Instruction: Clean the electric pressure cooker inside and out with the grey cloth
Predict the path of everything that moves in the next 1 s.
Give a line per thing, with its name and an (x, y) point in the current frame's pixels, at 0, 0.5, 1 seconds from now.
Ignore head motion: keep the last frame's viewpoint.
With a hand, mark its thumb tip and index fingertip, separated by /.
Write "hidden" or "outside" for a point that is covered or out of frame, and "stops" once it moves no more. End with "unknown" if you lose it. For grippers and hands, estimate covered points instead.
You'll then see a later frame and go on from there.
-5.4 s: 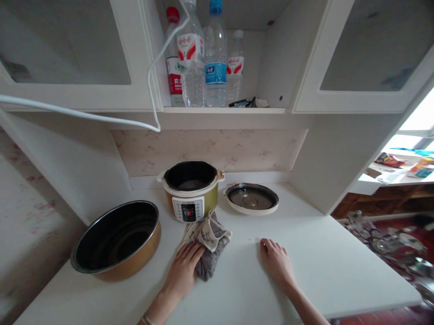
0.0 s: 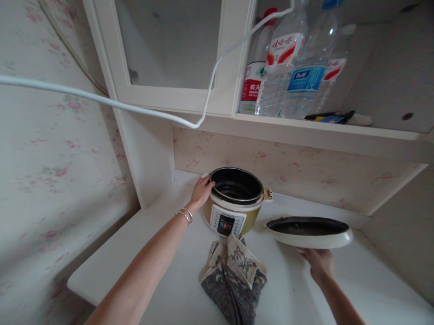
white and brown cooker lid: hidden (316, 241) (279, 202)
left hand: (214, 182)/(212, 176) (211, 184)/(208, 179) (204, 182)/(208, 179)

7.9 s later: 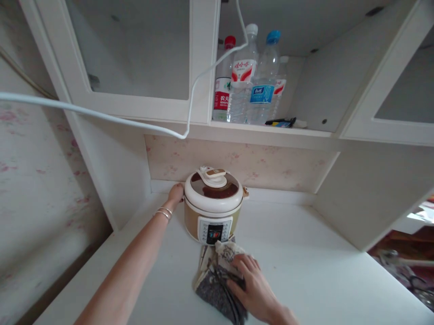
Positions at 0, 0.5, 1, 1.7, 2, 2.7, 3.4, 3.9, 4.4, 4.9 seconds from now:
grey patterned cloth: (221, 279) (228, 275) (237, 284) (268, 228) (256, 194) (236, 199) (206, 206) (229, 197) (239, 180) (211, 161)
right hand: (232, 281)/(230, 271) (242, 302)/(230, 283) (248, 314)/(234, 268) (281, 216)/(278, 210) (257, 187)/(254, 186) unknown

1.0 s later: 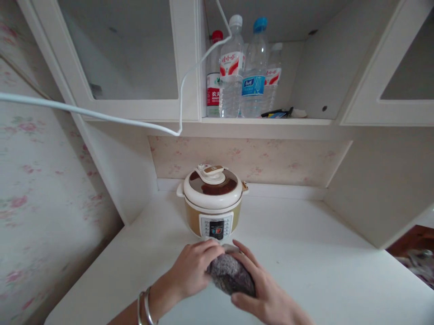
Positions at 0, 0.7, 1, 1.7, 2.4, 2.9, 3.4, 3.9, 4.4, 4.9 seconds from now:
grey patterned cloth: (229, 273) (261, 220) (253, 187) (231, 193) (201, 200) (226, 192) (239, 175) (210, 158) (195, 165) (185, 177)
left hand: (211, 266)/(226, 256) (185, 193)/(184, 190) (190, 182)/(189, 177) (189, 183)/(188, 177) (199, 199)/(206, 189) (248, 204)/(249, 190) (231, 165)/(226, 164) (207, 158)/(203, 159) (189, 166)/(187, 171) (185, 162)/(189, 163)
right hand: (237, 300)/(227, 258) (273, 208)/(272, 203) (253, 181)/(251, 180) unknown

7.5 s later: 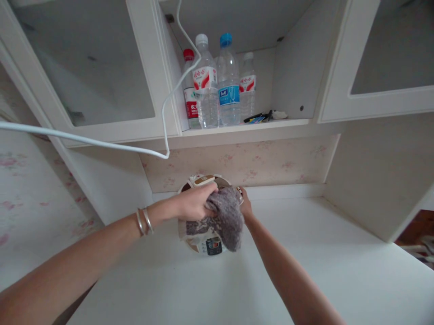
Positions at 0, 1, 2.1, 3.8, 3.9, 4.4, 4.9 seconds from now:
grey patterned cloth: (222, 215) (218, 202) (240, 209) (185, 201) (194, 200) (236, 190) (224, 216)
white and brown cooker lid: (205, 185) (205, 185) (205, 185) (217, 193) (227, 194) (274, 184) (278, 186)
electric pressure cooker body: (207, 233) (207, 233) (207, 233) (223, 225) (233, 225) (274, 216) (277, 215)
left hand: (215, 213)/(218, 196) (202, 220)/(224, 212) (248, 228)/(255, 218) (189, 200)/(186, 198) (195, 199)/(192, 198) (239, 189)/(234, 188) (225, 210)/(221, 206)
right hand: (235, 191)/(237, 187) (236, 191)/(238, 187) (259, 203)/(253, 203) (252, 190)/(252, 187) (260, 188)/(261, 185) (302, 184)/(305, 183) (315, 208)/(316, 206)

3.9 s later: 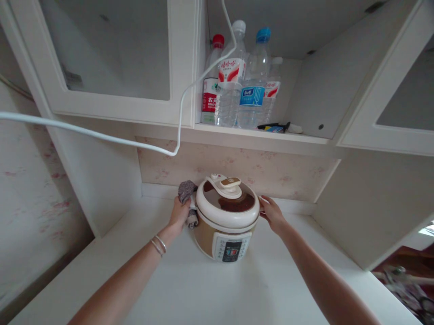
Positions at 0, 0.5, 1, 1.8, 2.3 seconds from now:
grey patterned cloth: (189, 200) (233, 196) (217, 221) (308, 290) (332, 322)
white and brown cooker lid: (228, 200) (275, 198) (278, 200) stops
electric pressure cooker body: (225, 233) (268, 229) (272, 229) stops
left hand: (190, 199)/(187, 196) (237, 195)/(231, 193) (220, 215)/(215, 210) (192, 275)/(194, 270) (188, 277)/(192, 277)
right hand: (259, 199)/(260, 196) (300, 201)/(302, 201) (314, 230)/(314, 227) (323, 295)/(310, 283) (348, 323)/(367, 317)

